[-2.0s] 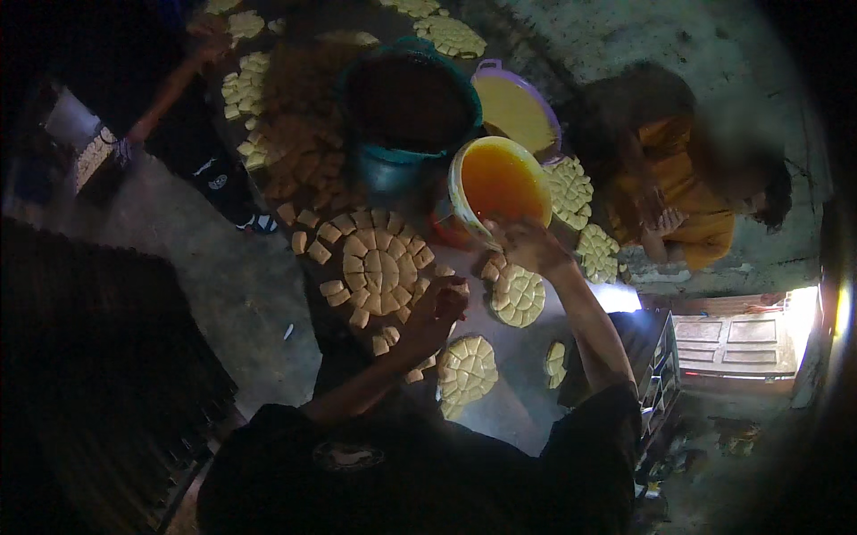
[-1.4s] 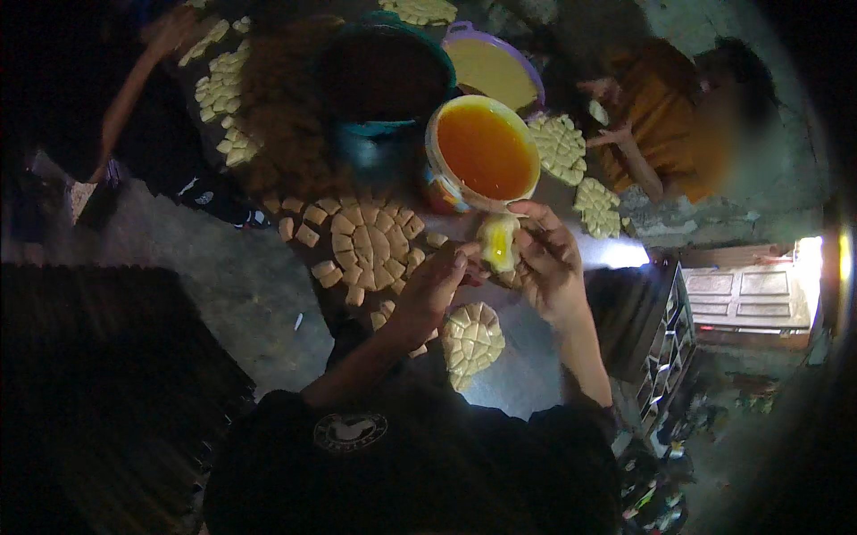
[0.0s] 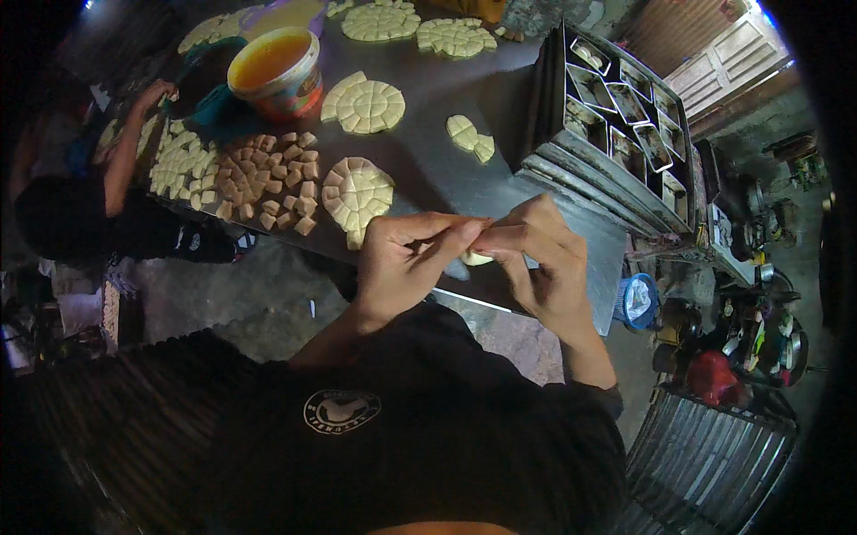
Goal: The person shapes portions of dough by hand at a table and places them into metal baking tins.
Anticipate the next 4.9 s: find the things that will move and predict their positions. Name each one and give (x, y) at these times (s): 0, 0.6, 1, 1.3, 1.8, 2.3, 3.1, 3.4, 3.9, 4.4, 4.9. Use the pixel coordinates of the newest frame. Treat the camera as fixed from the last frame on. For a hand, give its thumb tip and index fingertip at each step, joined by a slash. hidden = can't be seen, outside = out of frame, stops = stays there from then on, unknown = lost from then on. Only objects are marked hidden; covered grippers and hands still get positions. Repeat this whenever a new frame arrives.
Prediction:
small pale dough piece: (477, 254) (387, 226) (421, 211) stops
small pale dough piece: (483, 148) (483, 148) (483, 148) (485, 143) (496, 183) (523, 242) (397, 159) (230, 145) (251, 99) (263, 76) (249, 111)
left hand: (474, 245)/(480, 224) (377, 216)/(394, 230) (390, 184)/(397, 181) (403, 214)/(406, 212) (457, 178)/(471, 159) (511, 239)/(515, 228) (391, 157)/(400, 140) (250, 185)/(267, 159) (238, 149)/(251, 138) (230, 153)/(248, 145) (240, 119)/(279, 102)
right hand: (490, 250)/(490, 240) (368, 240)/(377, 196) (427, 213)/(431, 207) (484, 172)/(494, 162) (481, 184)/(499, 182) (530, 250)/(527, 239) (423, 171)/(424, 155) (256, 169)/(257, 131) (278, 63)/(264, 55) (272, 62)/(271, 55) (290, 100)/(281, 89)

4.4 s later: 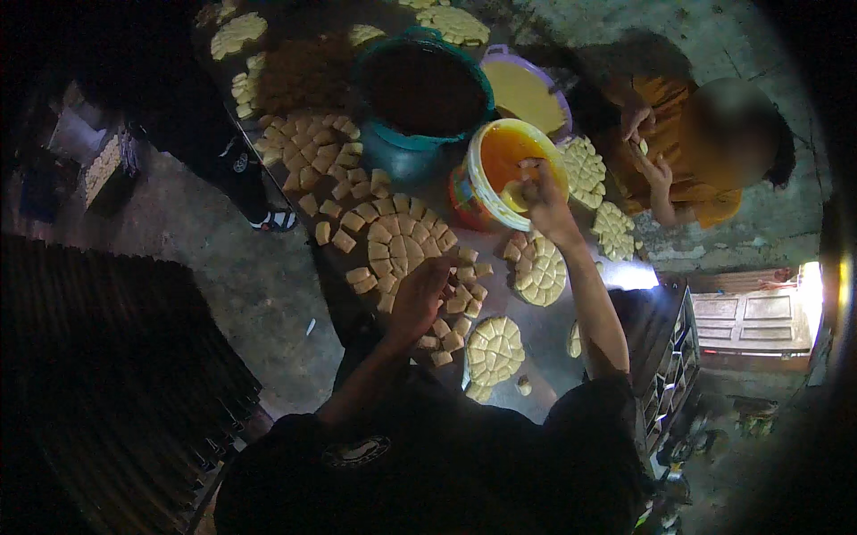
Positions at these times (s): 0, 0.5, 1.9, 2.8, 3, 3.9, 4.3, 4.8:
small pale dough piece: (517, 195) (576, 361) (614, 466) (524, 390) (521, 381) hidden hidden hidden
small pale dough piece: (524, 385) (524, 385) (524, 385) (524, 385) (524, 385) (573, 411) (571, 411) (416, 234)
left hand: (444, 265)/(458, 263) (541, 323)/(559, 312) (594, 458)/(611, 448) (520, 383)/(520, 378) (530, 376)/(535, 372) (570, 411)/(573, 399) (572, 419)/(575, 399) (452, 268)/(406, 215)
right hand: (528, 182)/(527, 166) (588, 354)/(589, 335) (608, 457)/(620, 453) (519, 395)/(532, 389) (522, 381)/(529, 376) (567, 416)/(576, 403) (556, 395)/(567, 382) (431, 247)/(432, 183)

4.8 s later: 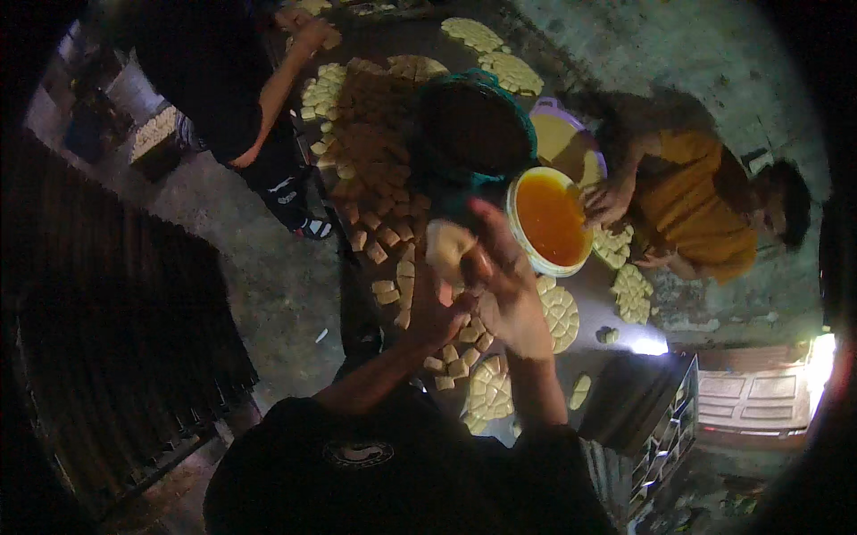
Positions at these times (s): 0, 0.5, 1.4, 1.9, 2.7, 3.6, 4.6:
small pale dough piece: (449, 250) (454, 145) (556, 366) (576, 497) (570, 510) hidden hidden
left hand: (475, 288)/(442, 235) (438, 266)/(444, 269) (527, 359)/(539, 343) (566, 474)/(572, 466) (569, 491)/(576, 485) (502, 391)/(500, 390) (552, 457)/(557, 434)
right hand: (460, 263)/(472, 208) (445, 142)/(446, 138) (538, 386)/(566, 355) (559, 500)/(570, 499) (551, 516)/(586, 506) (515, 439)/(521, 436) (558, 447)/(567, 445)

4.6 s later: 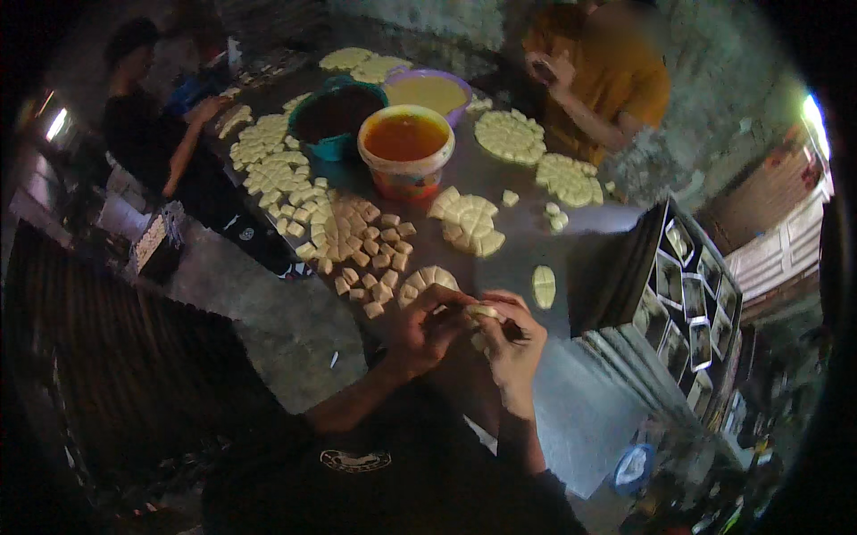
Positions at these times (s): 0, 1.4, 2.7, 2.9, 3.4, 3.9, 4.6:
small pale dough piece: (482, 314) (399, 92) (540, 340) (540, 370) (520, 355) (472, 362) (480, 367)
left hand: (464, 321)/(466, 297) (359, 182)/(368, 183) (531, 327)/(548, 318) (536, 344)/(547, 343) (512, 350)/(529, 336) (466, 353)/(475, 351) (478, 340)/(491, 326)
right hand: (481, 315)/(484, 305) (409, 97)/(414, 90) (538, 375)/(546, 359) (546, 392)/(549, 383) (514, 374)/(539, 343) (451, 358)/(479, 342) (475, 361)/(491, 341)

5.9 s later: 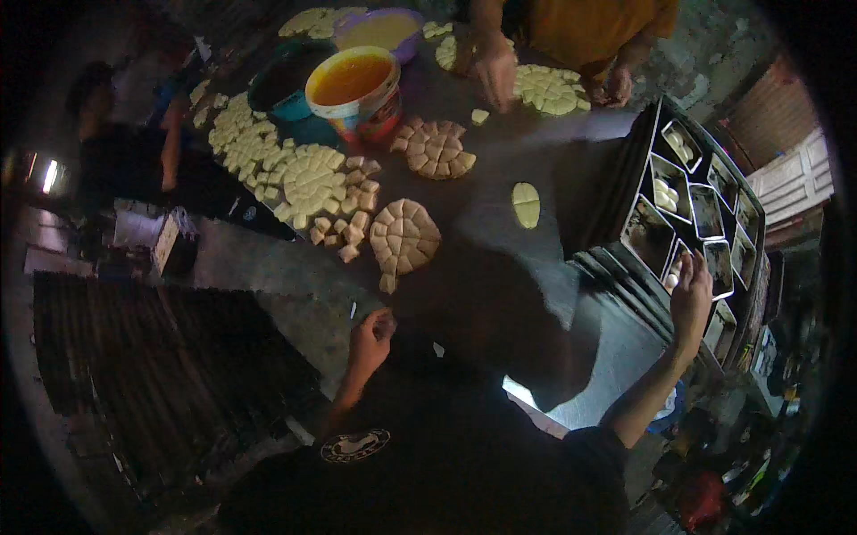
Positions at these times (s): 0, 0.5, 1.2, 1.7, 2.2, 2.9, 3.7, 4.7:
small pale dough piece: (529, 217) (529, 217) (533, 222) (501, 266) (586, 351) (515, 261) (337, 113) (295, 171)
small pale dough piece: hidden hidden hidden (511, 204) (480, 291) (493, 247) (506, 197) (506, 197)
left hand: (390, 323)/(388, 311) (388, 284)/(389, 274) (396, 230)/(404, 222) (501, 233)/(525, 220) (489, 302)/(502, 290) (501, 299)/(510, 246) (309, 159)/(314, 150) (278, 179)/(295, 168)
right hand: (689, 263)/(693, 257) (671, 276)/(682, 259) (540, 231)/(549, 232) (498, 261)/(511, 251) (575, 347)/(585, 340) (514, 262)/(524, 239) (327, 105)/(341, 100) (303, 155)/(302, 146)

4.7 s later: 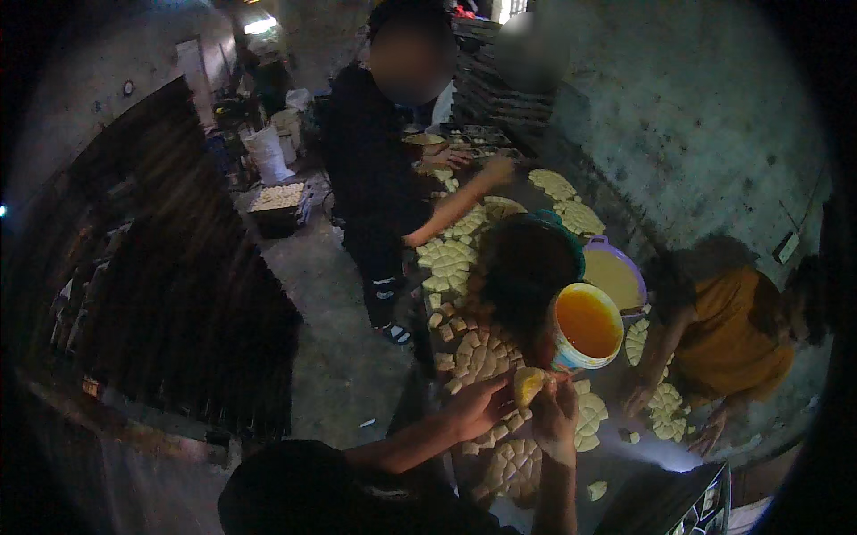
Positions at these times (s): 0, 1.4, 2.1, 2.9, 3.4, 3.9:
small pale dough piece: (528, 387) (554, 498) (522, 515) (520, 523) stops
small pale dough piece: (596, 491) (596, 491) (596, 491) (558, 520) (546, 407) (520, 292)
left hand: (506, 373)/(521, 375) (549, 492)/(561, 487) (536, 502)/(543, 504) (568, 523)/(580, 516) (543, 518)/(572, 488) (504, 332)/(494, 312)
right hand: (547, 386)/(549, 375) (557, 500)/(574, 491) (523, 517)/(539, 519) outside/(580, 528) (562, 471)/(579, 439) (520, 280)/(515, 259)

